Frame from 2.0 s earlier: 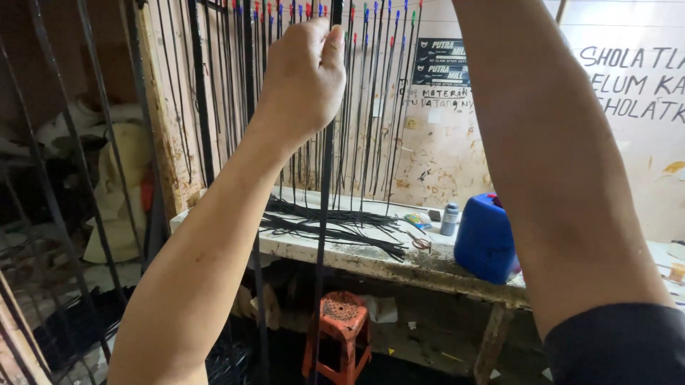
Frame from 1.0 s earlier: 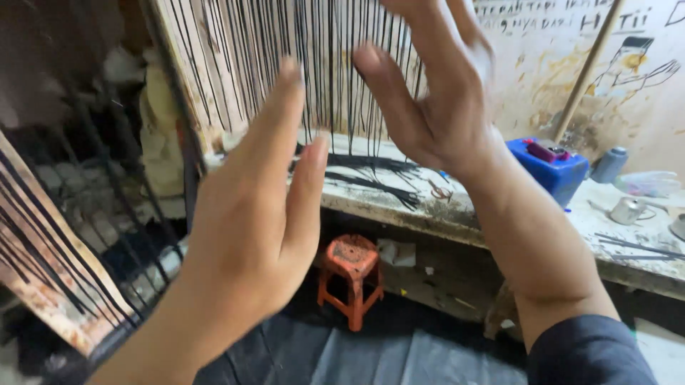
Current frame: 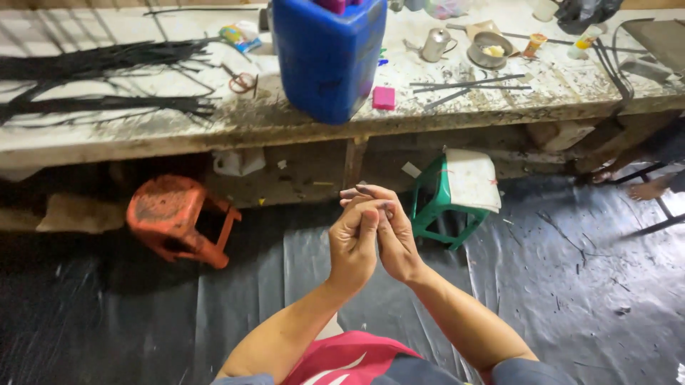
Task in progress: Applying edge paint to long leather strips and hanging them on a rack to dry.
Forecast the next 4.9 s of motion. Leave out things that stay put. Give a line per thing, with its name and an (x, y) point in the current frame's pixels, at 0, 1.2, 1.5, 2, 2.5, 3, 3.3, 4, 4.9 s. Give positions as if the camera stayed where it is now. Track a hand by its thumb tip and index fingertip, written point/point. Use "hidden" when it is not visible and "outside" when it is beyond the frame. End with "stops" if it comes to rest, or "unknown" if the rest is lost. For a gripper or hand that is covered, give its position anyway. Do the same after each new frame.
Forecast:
left hand: (382, 212)/(391, 192) outside outside outside outside outside outside outside outside
right hand: (382, 208)/(359, 187) outside outside outside stops

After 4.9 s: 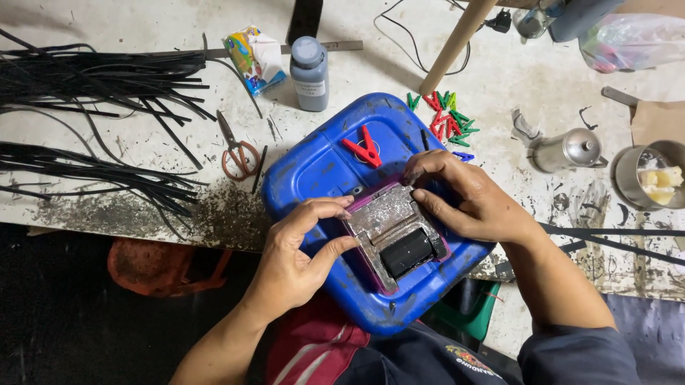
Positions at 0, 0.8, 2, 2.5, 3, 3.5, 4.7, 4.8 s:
left hand: (356, 243)/(346, 216) (356, 256)/(346, 182) (353, 257)/(356, 185) (339, 255)/(364, 173) (287, 221)/(277, 178) (183, 204)/(184, 210) (198, 187)/(197, 183) (199, 188)/(194, 181)
right hand: (419, 195)/(412, 178) (434, 188)/(432, 173) (376, 295)/(434, 198) (381, 308)/(443, 206) (374, 305)/(429, 225) (215, 263)/(205, 242) (166, 216)/(169, 214) (167, 217)/(171, 214)

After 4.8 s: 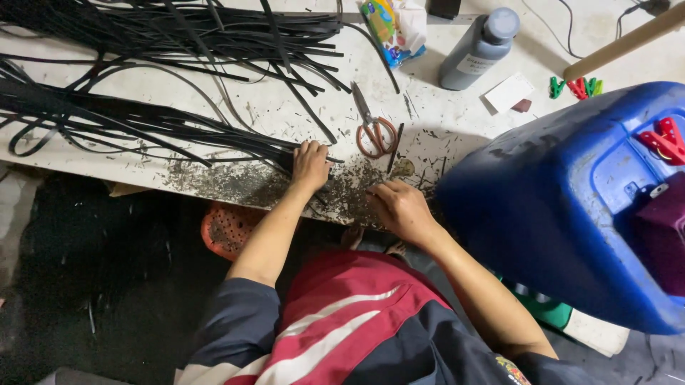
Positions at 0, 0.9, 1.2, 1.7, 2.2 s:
long black leather strip: hidden (178, 126) (217, 127) (348, 150) (412, 183)
left hand: (332, 164)/(327, 156) (317, 160)/(317, 158) (362, 155)/(364, 153) (482, 206)/(491, 193) (546, 227)/(546, 215)
right hand: (369, 197)/(370, 194) (381, 193)/(382, 186) (408, 187)/(410, 177) (500, 207)/(500, 198) (545, 223)/(533, 221)

